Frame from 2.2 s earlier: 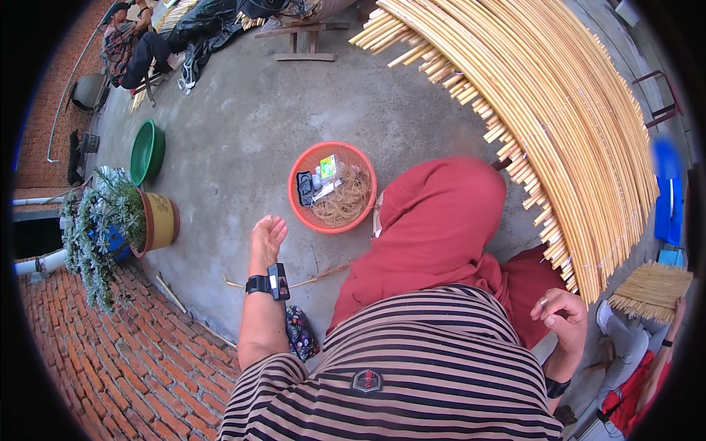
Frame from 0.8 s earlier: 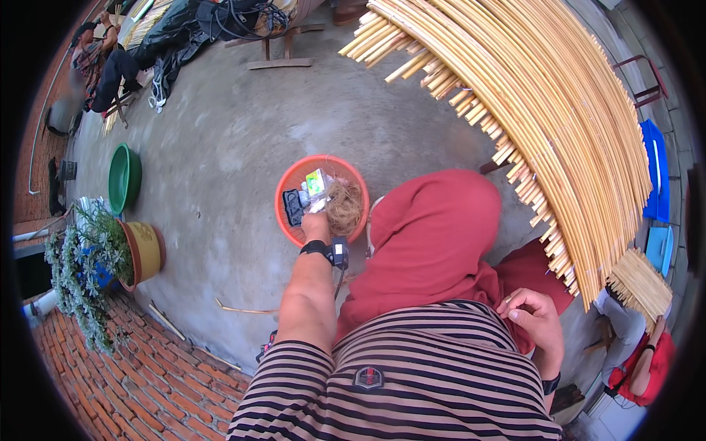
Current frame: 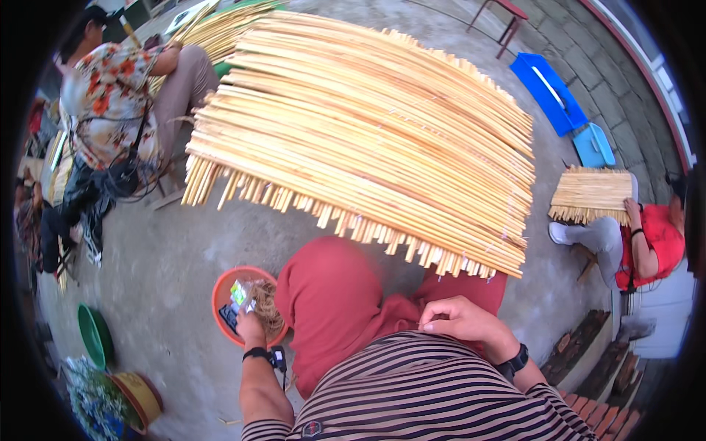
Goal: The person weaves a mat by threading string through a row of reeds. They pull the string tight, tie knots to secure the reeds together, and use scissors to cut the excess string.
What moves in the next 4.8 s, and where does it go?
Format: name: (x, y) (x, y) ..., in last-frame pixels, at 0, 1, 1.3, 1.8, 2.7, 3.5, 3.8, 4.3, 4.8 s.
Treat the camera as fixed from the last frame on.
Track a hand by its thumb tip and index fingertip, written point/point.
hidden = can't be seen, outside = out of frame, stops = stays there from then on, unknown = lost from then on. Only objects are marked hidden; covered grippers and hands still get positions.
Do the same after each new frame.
tangled scrap of pale string: hidden (212, 362) (303, 380) (319, 320) (311, 337) (294, 370) (294, 370) (316, 350) hidden
short length of pale string: hidden hidden hidden (437, 335) (498, 326) (378, 377) (395, 369) hidden hidden
left hand: (255, 322)/(252, 319) (156, 361)/(175, 364) (299, 374)/(311, 373) (396, 343)/(393, 344) (297, 335)/(294, 336) (380, 409)/(384, 334) (320, 378)/(326, 375) (316, 345)/(311, 339) (259, 336)/(258, 334)
right hand: (422, 327)/(421, 330) (425, 336)/(424, 335) (434, 343)/(429, 344) (497, 302)/(492, 307) (572, 339)/(568, 333) (461, 408)/(453, 403) (515, 345)/(514, 343) (407, 332)/(407, 331) (400, 334)/(401, 334)

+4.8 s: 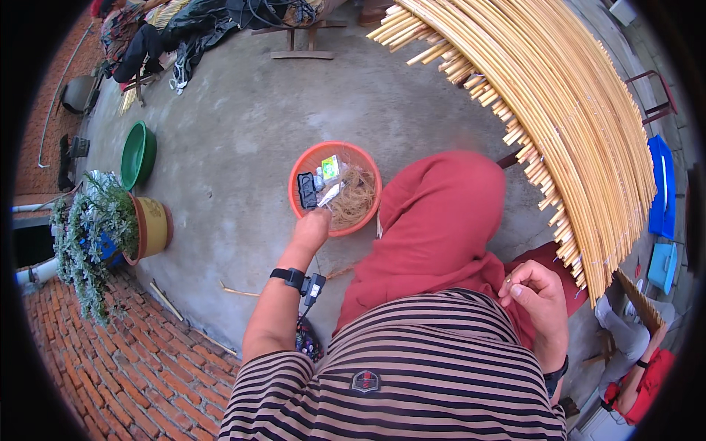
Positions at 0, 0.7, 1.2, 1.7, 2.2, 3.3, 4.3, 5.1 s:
ball of blue-white string: (318, 182) hidden hidden (299, 172) (295, 175) (654, 326) (655, 329) (612, 293)
thin metal needle: hidden hidden (491, 255) (487, 260) (508, 272) hidden (606, 314) hidden
left hand: (323, 219)/(324, 217) (318, 181)/(318, 179) (318, 184)/(313, 177) (293, 174)/(285, 167) (263, 166)/(268, 149) (557, 280)/(563, 251) (509, 275)/(522, 273) (467, 232)/(492, 229)
right hand: (513, 289)/(513, 290) (522, 284)/(520, 284) (493, 258)/(492, 261) (494, 271)/(493, 274) (512, 284)/(509, 285) (572, 292)/(567, 289) (601, 327)/(591, 327) (588, 330)/(586, 329)

